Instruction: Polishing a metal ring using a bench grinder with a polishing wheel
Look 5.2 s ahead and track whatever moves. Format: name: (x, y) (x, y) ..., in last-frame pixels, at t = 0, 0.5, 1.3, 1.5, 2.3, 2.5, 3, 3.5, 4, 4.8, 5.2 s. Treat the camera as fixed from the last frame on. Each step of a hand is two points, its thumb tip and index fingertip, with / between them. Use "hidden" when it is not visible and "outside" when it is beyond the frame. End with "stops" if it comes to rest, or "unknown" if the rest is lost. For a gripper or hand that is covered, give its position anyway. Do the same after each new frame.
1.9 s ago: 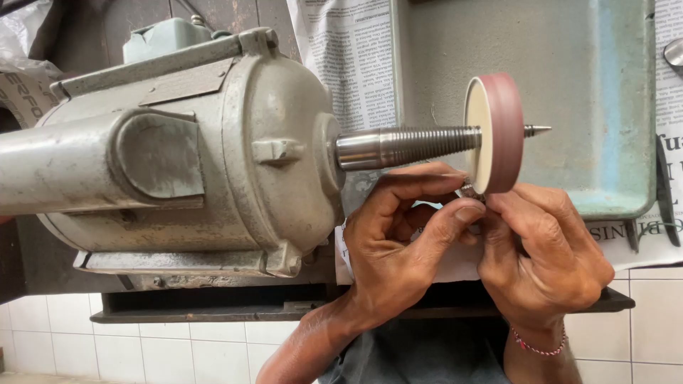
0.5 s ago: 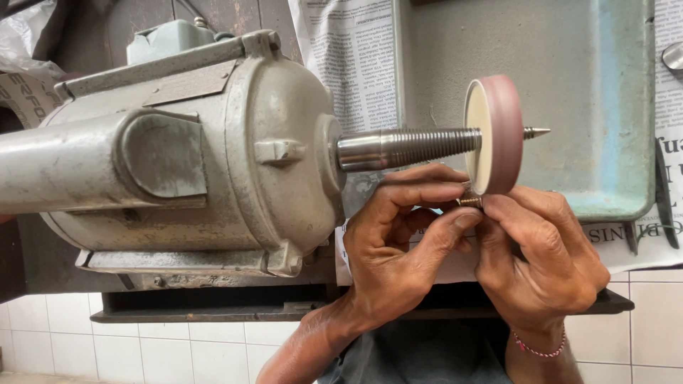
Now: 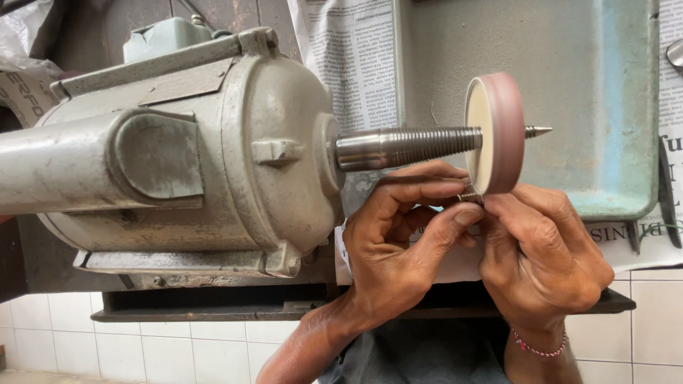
silver metal ring: (470, 195) (464, 187) (467, 199) (467, 197) (469, 191) (469, 190) (467, 187) (464, 185) (463, 183) (471, 201) (469, 209)
left hand: (468, 215)/(454, 190) (466, 207)/(448, 178) (466, 223)/(449, 193) (464, 220)/(446, 190) (467, 216)/(450, 190) (467, 213)/(450, 190) (465, 209)/(452, 183) (465, 207)/(451, 180) (466, 202)/(450, 181) (463, 217)/(451, 197) (468, 236)/(446, 206)
right hand: (504, 194)/(490, 201) (497, 194)/(488, 197) (490, 198)/(486, 201) (491, 202)/(488, 202) (503, 196)/(491, 198) (505, 195)/(489, 200) (508, 195)/(488, 195) (504, 191)/(488, 194) (504, 191)/(488, 191) (488, 203)/(489, 204) (482, 216)/(487, 207)

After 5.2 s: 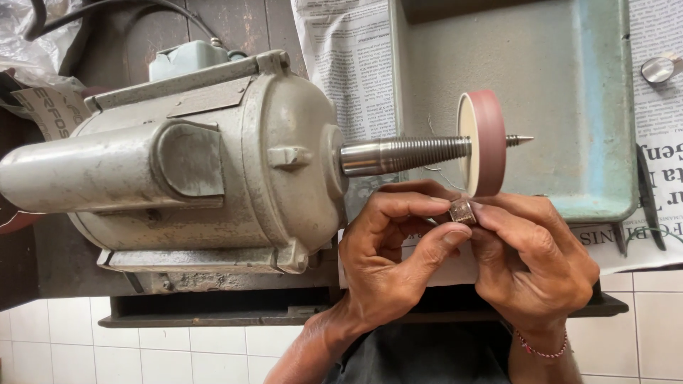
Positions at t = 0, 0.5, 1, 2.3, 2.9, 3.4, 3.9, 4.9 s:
silver metal ring: (462, 211) (460, 216) (461, 216) (455, 207) (456, 206) (461, 206) (458, 200) (459, 192)
left hand: (461, 236)/(441, 208) (454, 234)/(438, 214) (454, 230)/(438, 214) (448, 228)/(442, 196) (446, 224)/(443, 192) (449, 222)/(445, 191) (443, 215)/(440, 191) (444, 206)/(444, 185)
right hand: (474, 218)/(479, 210) (482, 210)/(478, 211) (475, 207)/(475, 212) (471, 210)/(471, 216) (478, 218)/(485, 216) (481, 206)/(488, 200) (477, 203)/(484, 203) (478, 200)/(483, 203)

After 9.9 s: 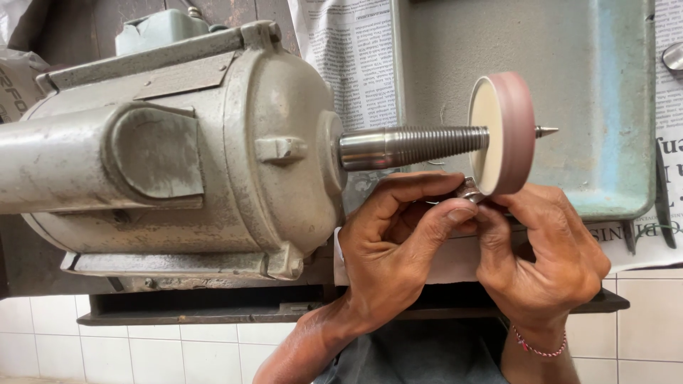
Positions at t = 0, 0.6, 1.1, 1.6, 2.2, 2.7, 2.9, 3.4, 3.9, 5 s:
silver metal ring: (471, 191) (470, 185) (471, 199) (475, 212) (470, 197) (470, 193) (470, 192) (470, 191) (469, 190) (470, 196)
left hand: (461, 209)/(455, 184) (462, 203)/(457, 178) (460, 218)/(454, 193) (462, 229)/(460, 201) (461, 215)/(451, 190) (462, 210)/(452, 188) (460, 207)/(454, 185) (460, 207)/(454, 185) (460, 207)/(457, 185) (461, 215)/(452, 190)

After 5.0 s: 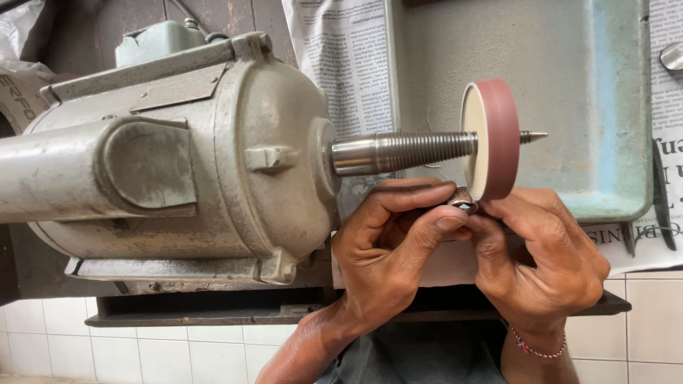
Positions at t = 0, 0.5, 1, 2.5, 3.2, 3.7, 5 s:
silver metal ring: (462, 201) (463, 199) (460, 202) (457, 219) (456, 200) (458, 196) (456, 192)
left hand: (452, 219)/(443, 195) (452, 219)/(446, 194) (444, 216)/(443, 194) (449, 238)/(456, 200) (456, 225)/(446, 185) (456, 217)/(447, 181) (457, 212)/(450, 178)
right hand: (482, 201)/(491, 203) (479, 200)/(491, 202) (480, 203)/(487, 203) (471, 216)/(475, 230) (473, 208)/(476, 209) (482, 201)/(478, 206) (487, 201)/(479, 198)

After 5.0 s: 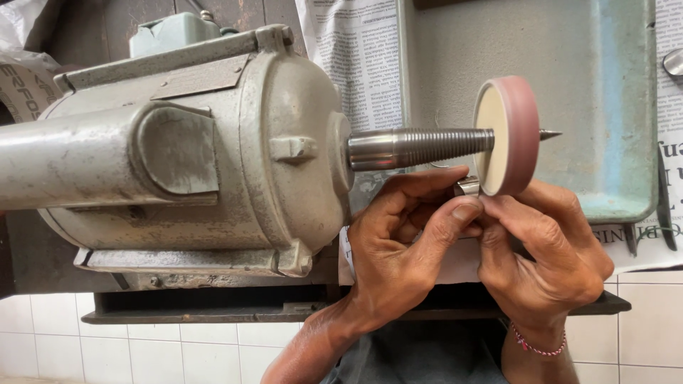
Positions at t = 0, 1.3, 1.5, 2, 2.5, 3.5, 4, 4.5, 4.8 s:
silver metal ring: (467, 188) (467, 214) (468, 214) (467, 214) (465, 215) (461, 218) (466, 208) (472, 213) (472, 214)
left hand: (470, 207)/(463, 174) (464, 235)/(455, 197) (463, 235)/(455, 200) (466, 236)/(455, 200) (463, 237)/(455, 201) (471, 242)/(455, 200) (465, 239)/(453, 191) (462, 230)/(454, 170) (461, 229)/(457, 173)
right hand: (497, 197)/(489, 194) (484, 211)/(481, 222) (483, 213)/(479, 221) (484, 220)/(482, 222) (484, 219)/(481, 220) (475, 216)/(477, 222) (494, 213)/(504, 213) (487, 216)/(498, 202) (489, 218)/(500, 205)

